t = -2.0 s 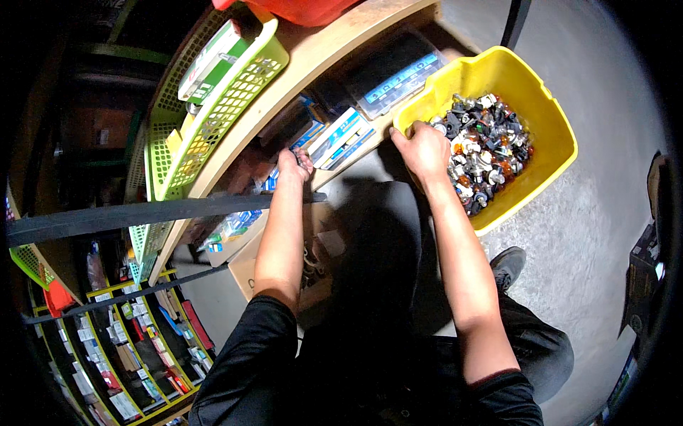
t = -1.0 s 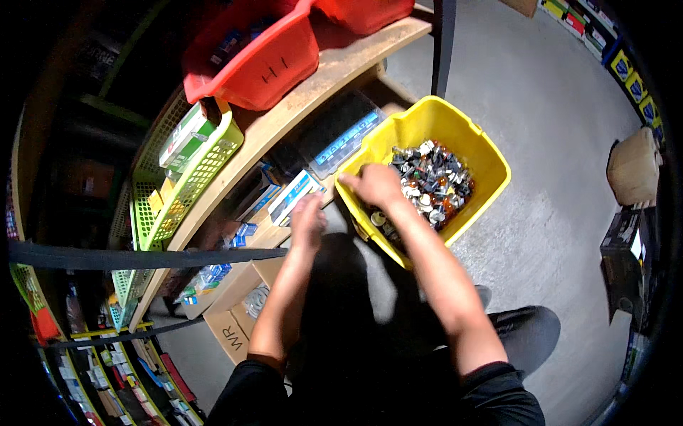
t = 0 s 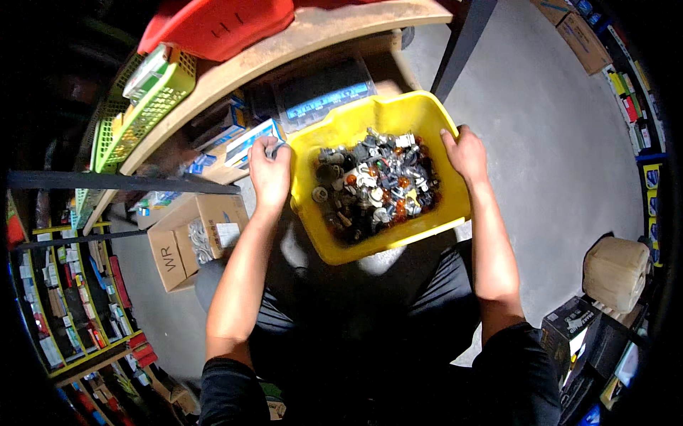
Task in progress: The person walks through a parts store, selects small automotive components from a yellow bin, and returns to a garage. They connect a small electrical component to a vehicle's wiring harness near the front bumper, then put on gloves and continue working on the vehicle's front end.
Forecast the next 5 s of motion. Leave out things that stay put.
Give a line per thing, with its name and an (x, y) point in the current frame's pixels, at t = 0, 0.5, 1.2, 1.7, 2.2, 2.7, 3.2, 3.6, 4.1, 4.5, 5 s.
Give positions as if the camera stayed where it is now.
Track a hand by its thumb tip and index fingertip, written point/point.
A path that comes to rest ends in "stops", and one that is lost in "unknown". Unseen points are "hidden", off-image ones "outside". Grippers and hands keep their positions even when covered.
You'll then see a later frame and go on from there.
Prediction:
halogen bulb with grey connector: (272, 148) (322, 113) (324, 137) (337, 148) (348, 165) (337, 164) (331, 166) (331, 167) (332, 167) (338, 168) (352, 165)
halogen bulb with black connector and red ring: hidden hidden hidden hidden (377, 164) (366, 161) (362, 167) (362, 167) (361, 169) (364, 167) (380, 165)
left hand: (282, 150)/(274, 145) (330, 116)/(329, 111) (329, 142)/(332, 132) (337, 154)/(342, 144) (362, 177)/(369, 151) (358, 174)/(370, 143) (352, 179)/(368, 148) (352, 182)/(368, 148) (350, 178)/(365, 148) (353, 180)/(369, 166) (357, 177)/(379, 153)
right hand: (443, 133)/(457, 135) (413, 178)/(411, 168) (426, 199)/(426, 197) (425, 162)/(429, 166) (393, 151)/(388, 177) (377, 170)/(366, 192) (369, 181)/(361, 200) unknown

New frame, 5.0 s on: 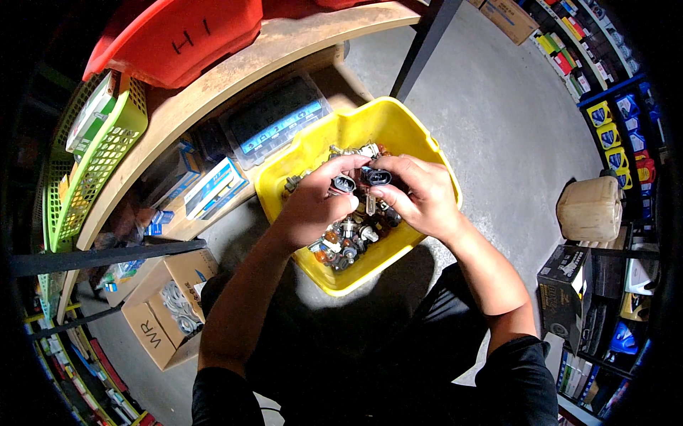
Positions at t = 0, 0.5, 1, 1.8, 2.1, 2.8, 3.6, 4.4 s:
halogen bulb with grey connector: (343, 184) (347, 178) (345, 178) (350, 181) (348, 180) (348, 177) (345, 185) (306, 165)
halogen bulb with black connector and red ring: (377, 177) (369, 181) (367, 181) (372, 181) (372, 181) (374, 178) (370, 183) (327, 155)
left hand: (353, 195)/(366, 166) (350, 189)/(365, 164) (346, 190)/(364, 164) (352, 191)/(367, 164) (352, 191)/(366, 160) (354, 195)/(365, 164) (356, 202)/(368, 165) (330, 174)/(331, 147)
right hand: (372, 195)/(374, 170) (368, 197)/(369, 174) (366, 196)/(369, 175) (369, 198)/(372, 175) (370, 197)/(372, 174) (371, 193)/(373, 172) (368, 199)/(371, 176) (425, 129)/(420, 129)

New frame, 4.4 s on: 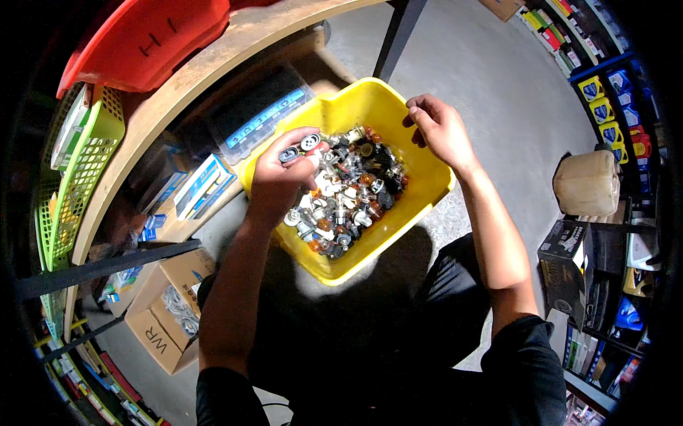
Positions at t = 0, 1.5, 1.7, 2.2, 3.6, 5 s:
halogen bulb with grey connector: (289, 154) (287, 167) (290, 162) (285, 157) (257, 140) (268, 135)
halogen bulb with black connector and red ring: (309, 142) (303, 155) (307, 151) (301, 146) (264, 126) (279, 122)
left hand: (314, 161)/(314, 133) (301, 170)/(306, 146) (304, 167)/(310, 141) (301, 161)/(307, 139) (264, 136)/(260, 117) (283, 134)/(282, 114)
right hand: (410, 107)/(406, 108) (389, 153)/(389, 155) (392, 148)/(385, 145) (398, 174)/(398, 176) (351, 218)/(347, 193) (353, 141)/(360, 143)

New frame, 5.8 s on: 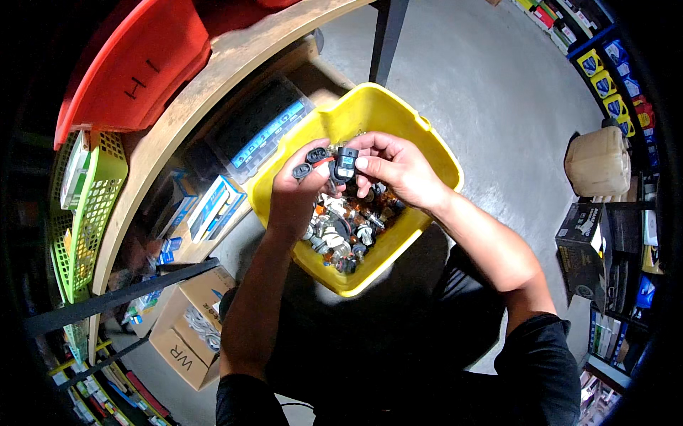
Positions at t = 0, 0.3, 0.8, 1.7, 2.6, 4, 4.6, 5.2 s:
halogen bulb with grey connector: (302, 170) (302, 168) (311, 170) (304, 163) (316, 171) (314, 171) (310, 169) (305, 170)
halogen bulb with black connector and red ring: (316, 155) (317, 152) (325, 151) (315, 150) (332, 159) (329, 161) (326, 159) (320, 158)
halogen bulb with black connector: (345, 164) (345, 169) (338, 186) (380, 142) (353, 154) hidden hidden hidden
right hand: (359, 159)/(345, 152) (359, 167)/(345, 153) (341, 201)/(350, 175) (371, 154)/(382, 143) (349, 167)/(348, 149) (379, 187)/(373, 175) (386, 185)/(377, 172) (387, 177)/(380, 168)

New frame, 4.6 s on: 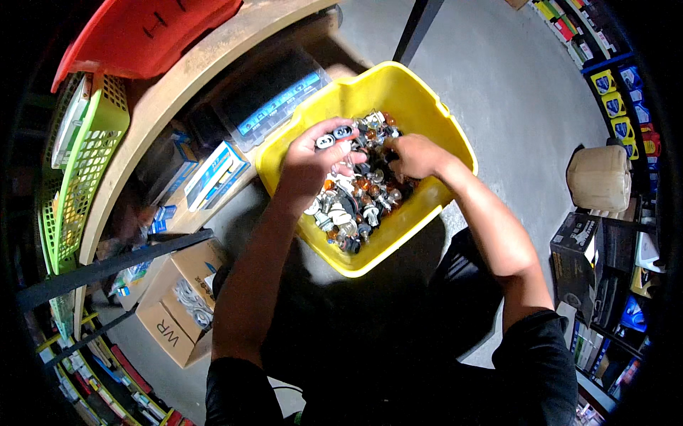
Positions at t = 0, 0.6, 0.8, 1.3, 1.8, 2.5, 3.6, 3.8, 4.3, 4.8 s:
halogen bulb with grey connector: (326, 141) (320, 140) (317, 140) (316, 141) (307, 141) (311, 150) (312, 147) (309, 148) (279, 141) (281, 139)
halogen bulb with black connector and red ring: (343, 132) (337, 130) (336, 129) (337, 134) (324, 125) (329, 134) (325, 132) (324, 131) (290, 121) (292, 120)
left hand: (343, 143)/(347, 123) (344, 139)/(349, 130) (339, 136)/(347, 128) (339, 143)/(349, 127) (320, 124)/(336, 120) (315, 126)/(341, 124) (313, 124)/(330, 129) (313, 124)/(329, 129) (278, 115)/(296, 119) (278, 113)/(298, 117)
right hand: (397, 167)/(388, 153) (398, 160)/(391, 149) (394, 168)/(385, 158) (399, 167)/(395, 155) (400, 171)/(395, 166) (401, 159)/(395, 151) (389, 202)/(370, 192) (393, 207)/(380, 199) (367, 205)/(354, 199) (358, 210)/(353, 205)

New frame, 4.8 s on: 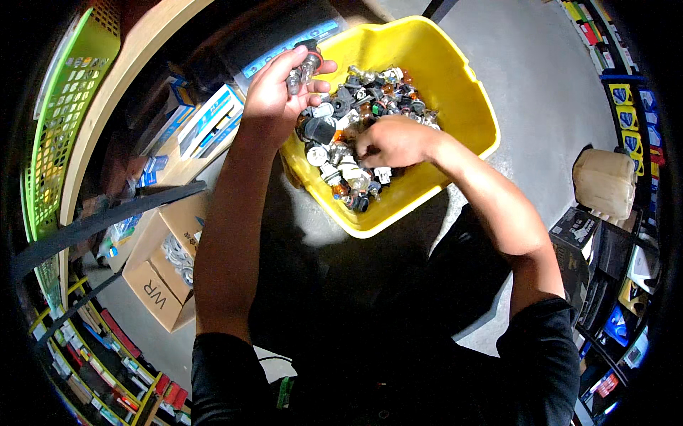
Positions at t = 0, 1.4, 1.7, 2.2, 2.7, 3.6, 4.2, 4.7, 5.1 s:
halogen bulb with grey connector: (295, 78) (308, 79) (308, 79) (307, 80) (305, 80) (311, 74) (307, 76) (299, 72) (281, 76)
halogen bulb with black connector and red ring: (309, 59) (324, 59) (325, 60) (323, 61) (321, 60) (327, 56) (323, 59) (313, 52) (295, 58)
left hand: (295, 49)/(317, 56) (313, 51)/(331, 57) (313, 50)/(331, 57) (312, 53)/(330, 59) (310, 52)/(329, 57) (316, 48)/(336, 54) (312, 49)/(332, 54) (303, 42)/(324, 48) (284, 49)/(305, 52)
right hand: (370, 165)/(365, 159) (372, 163)/(390, 177) (405, 147)/(415, 139) (391, 163)/(383, 164) (352, 191)/(346, 176) (411, 151)/(392, 144) (349, 176)/(323, 172) (404, 139)/(397, 133) (352, 147)/(356, 146)

